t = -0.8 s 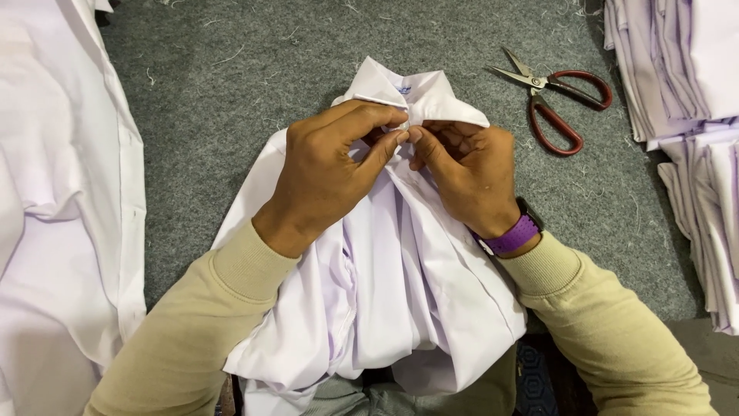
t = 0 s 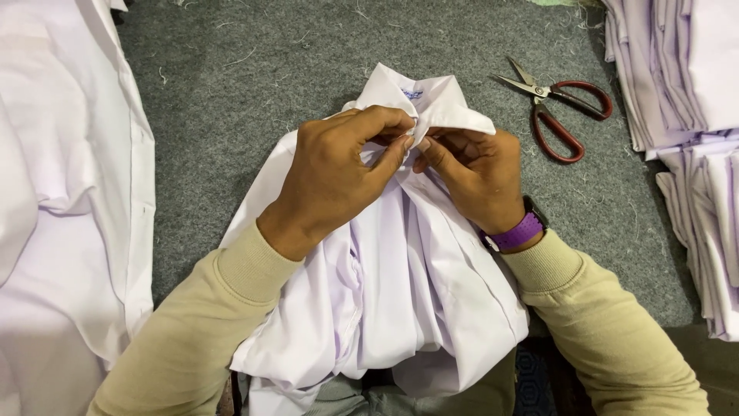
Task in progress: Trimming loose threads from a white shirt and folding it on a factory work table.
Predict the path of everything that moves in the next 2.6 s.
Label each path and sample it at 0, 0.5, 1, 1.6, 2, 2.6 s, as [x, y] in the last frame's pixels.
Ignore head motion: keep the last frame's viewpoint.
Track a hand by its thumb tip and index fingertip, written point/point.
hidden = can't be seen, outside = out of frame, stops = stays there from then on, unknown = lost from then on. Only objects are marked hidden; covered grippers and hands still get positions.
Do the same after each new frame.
left hand: [407, 134]/[411, 129] [408, 136]/[412, 123] [404, 137]/[412, 123] [405, 143]/[406, 111] [413, 141]/[408, 121] [397, 151]/[418, 124]
right hand: [419, 138]/[415, 139] [419, 134]/[419, 136] [410, 139]/[420, 130] [410, 142]/[414, 125] [420, 136]/[413, 123] [410, 139]/[410, 149]

